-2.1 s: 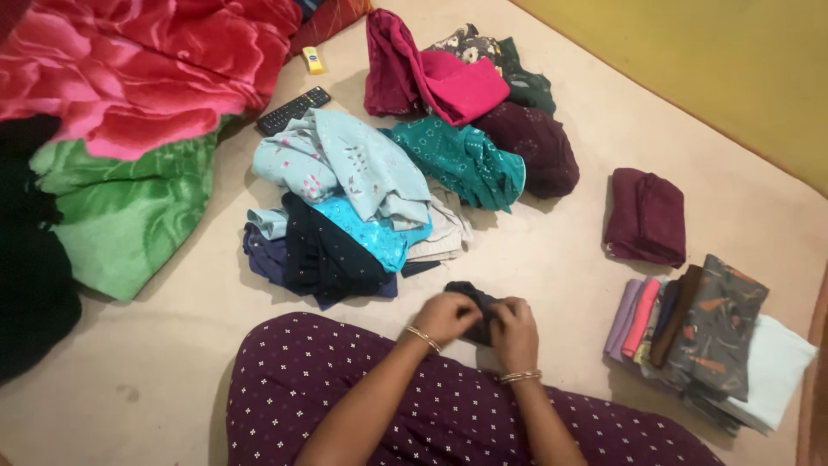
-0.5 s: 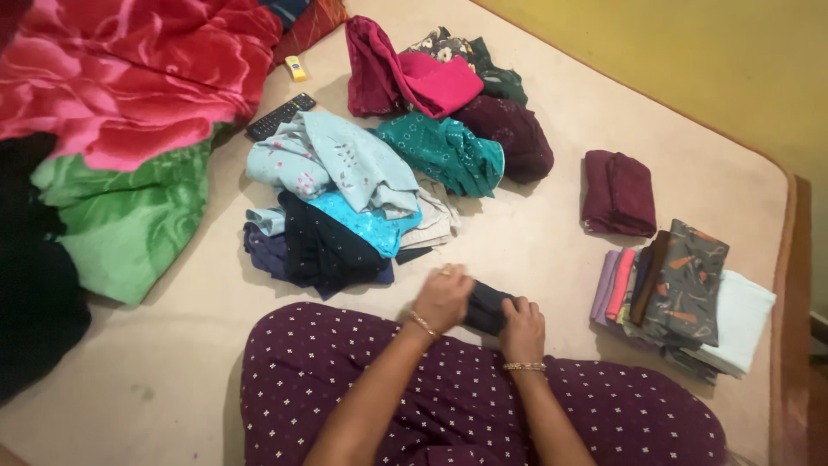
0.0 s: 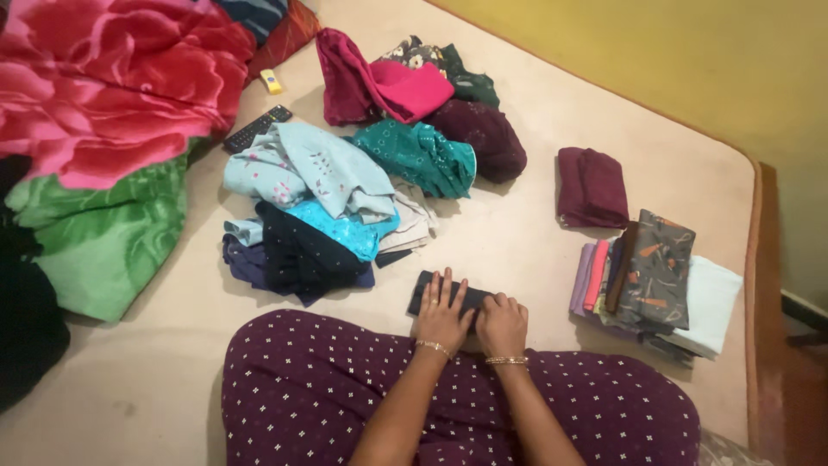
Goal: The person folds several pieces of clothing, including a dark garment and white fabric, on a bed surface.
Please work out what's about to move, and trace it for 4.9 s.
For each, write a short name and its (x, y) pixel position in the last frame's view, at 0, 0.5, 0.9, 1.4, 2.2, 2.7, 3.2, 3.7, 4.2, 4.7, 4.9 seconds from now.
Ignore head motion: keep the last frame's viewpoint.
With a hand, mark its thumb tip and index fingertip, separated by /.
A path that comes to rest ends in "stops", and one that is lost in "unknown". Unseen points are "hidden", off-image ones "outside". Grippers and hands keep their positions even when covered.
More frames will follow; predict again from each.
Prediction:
left hand: (472, 310)/(464, 278) (460, 333)/(451, 294) (448, 313)/(437, 283) (487, 298)/(478, 278) (451, 292)/(439, 264) (452, 296)/(436, 267) (452, 303)/(434, 272) (441, 306)/(428, 287) (426, 289)/(421, 275) (426, 289)/(424, 276) (425, 292)/(422, 282)
right hand: (484, 309)/(486, 305) (443, 299)/(468, 273) (455, 307)/(471, 281) (459, 330)/(466, 303) (441, 303)/(463, 283) (458, 295)/(478, 274) (462, 297)/(482, 275) (459, 326)/(467, 295) (457, 327)/(462, 303) stops

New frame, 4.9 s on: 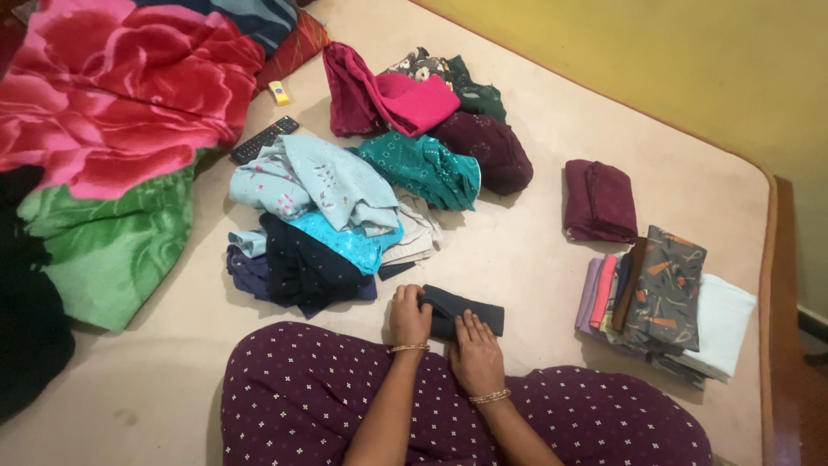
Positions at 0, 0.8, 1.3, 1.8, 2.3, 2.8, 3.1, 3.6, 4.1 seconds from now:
left hand: (424, 305)/(421, 294) (424, 308)/(422, 289) (443, 306)/(443, 298) (445, 302)/(443, 295) (436, 307)/(443, 296) (428, 307)/(434, 302) (424, 310)/(432, 306) (427, 313)/(429, 312) (449, 308)/(450, 301)
right hand: (455, 340)/(461, 315) (456, 341)/(462, 316) (450, 321)/(467, 298) (457, 300)/(460, 295) (466, 307)/(463, 298) (501, 325)/(499, 322) (511, 338)/(508, 339) (464, 325)/(469, 314) (471, 316)/(470, 314)

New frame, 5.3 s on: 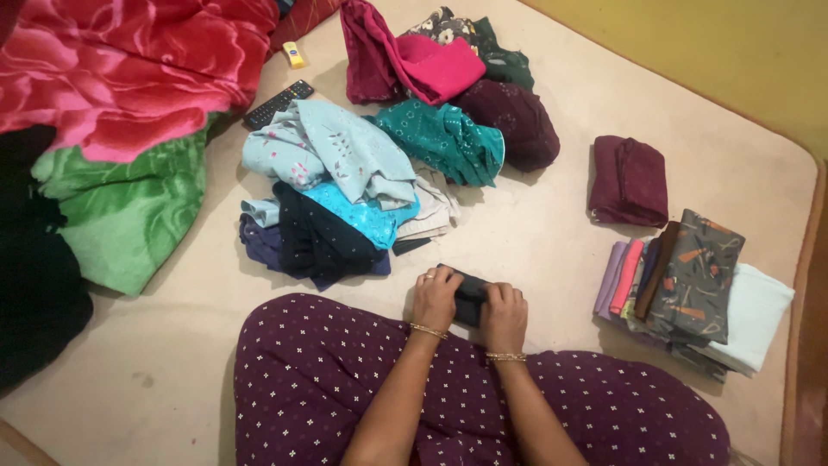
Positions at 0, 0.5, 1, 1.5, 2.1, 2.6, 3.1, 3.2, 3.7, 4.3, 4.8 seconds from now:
left hand: (452, 289)/(462, 279) (434, 289)/(441, 286) (461, 320)/(472, 282) (463, 327)/(471, 292) (456, 332)/(466, 294) (457, 325)/(456, 293) (461, 326)/(461, 286) (457, 328)/(446, 287) (428, 278)/(426, 276) (436, 278)/(429, 284) (439, 262)/(434, 264)
right hand: (490, 303)/(488, 288) (510, 312)/(507, 303) (512, 314)/(506, 307) (479, 328)/(483, 291) (477, 338)/(480, 299) stops

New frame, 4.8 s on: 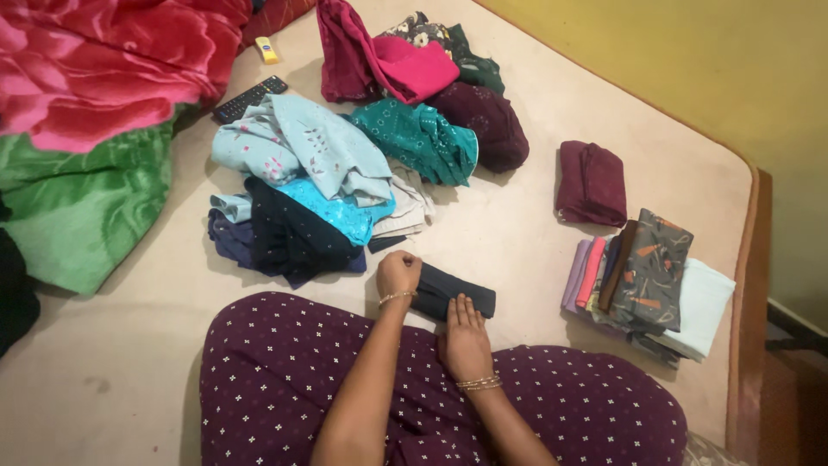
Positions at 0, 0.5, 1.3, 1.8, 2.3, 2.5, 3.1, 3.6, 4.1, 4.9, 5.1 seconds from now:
dark navy garment: (449, 293) (451, 293) (450, 298) (452, 294) (522, 285) (620, 319) (716, 326) (686, 308) (703, 298) (692, 304) (692, 304)
left hand: (418, 259)/(414, 262) (425, 253)/(411, 254) (442, 299)/(422, 263) (432, 293)/(412, 267) (530, 279)/(524, 278) (631, 324)/(628, 299) (671, 376)/(668, 369) (662, 388)/(653, 371) (694, 341)/(701, 311) (661, 288)/(663, 253) (662, 287)/(664, 251)
right hand: (451, 331)/(457, 300) (450, 330)/(460, 298) (447, 331)/(453, 301) (452, 309)/(449, 279) (549, 292)/(543, 278) (634, 313)/(625, 301) (732, 314)/(732, 307) (703, 301)/(709, 292) (723, 284)/(726, 264) (668, 277)/(681, 255) (666, 277)/(681, 255)

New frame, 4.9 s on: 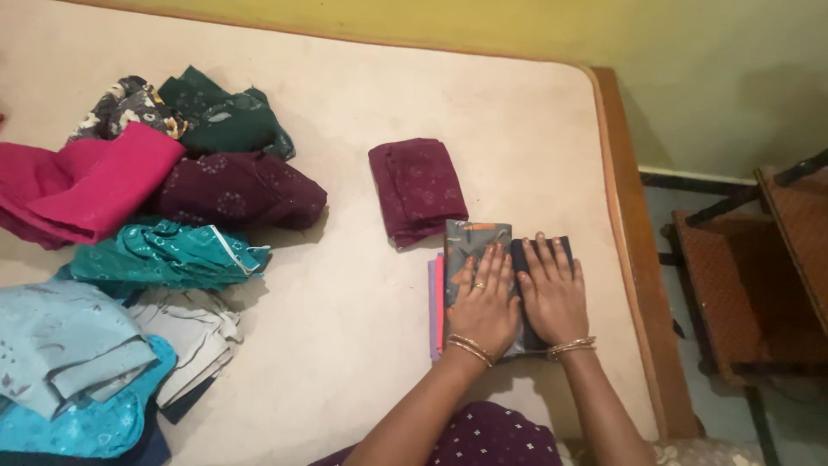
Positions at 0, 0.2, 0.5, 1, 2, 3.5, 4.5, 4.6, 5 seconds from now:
white shorts with dark trim: (189, 342) (189, 342) (189, 342) (189, 342) (188, 365) (227, 407) (253, 324) (251, 318) (283, 406)
left hand: (516, 298)/(503, 253) (515, 298)/(503, 253) (515, 295)/(502, 251) (535, 355)/(525, 304) outside/(228, 444) (135, 436)/(144, 419) (141, 336)/(119, 314) (130, 339)/(112, 309) outside
right hand: (523, 275)/(528, 241) (521, 276)/(528, 241) (520, 275)/(526, 241) (548, 287)/(559, 252) (210, 407)/(198, 391) (273, 373)/(279, 357) (314, 313)/(314, 270) (327, 322)/(330, 274) outside/(380, 449)

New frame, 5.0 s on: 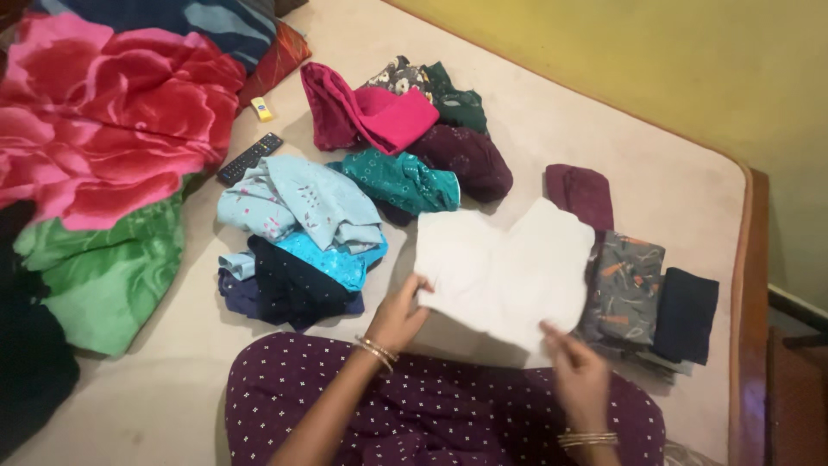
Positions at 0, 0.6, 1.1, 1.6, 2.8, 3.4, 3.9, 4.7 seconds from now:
white shorts with dark trim: (505, 272) (466, 311) (460, 300) (465, 294) (470, 291) (474, 287) (470, 294) (480, 273)
left hand: (425, 309)/(427, 287) (382, 369)/(378, 356) (447, 369)/(445, 370) (453, 347)/(453, 347) (437, 353)/(430, 347) (443, 358)/(441, 352) (439, 370)/(434, 363) (447, 297)/(455, 293)
right hand: (549, 340)/(544, 331) (474, 391)/(478, 398) (477, 356)/(470, 358) (480, 357)/(479, 334) (490, 344)/(492, 343) (453, 361)/(450, 345) (446, 370)/(453, 363) (506, 312)/(495, 299)

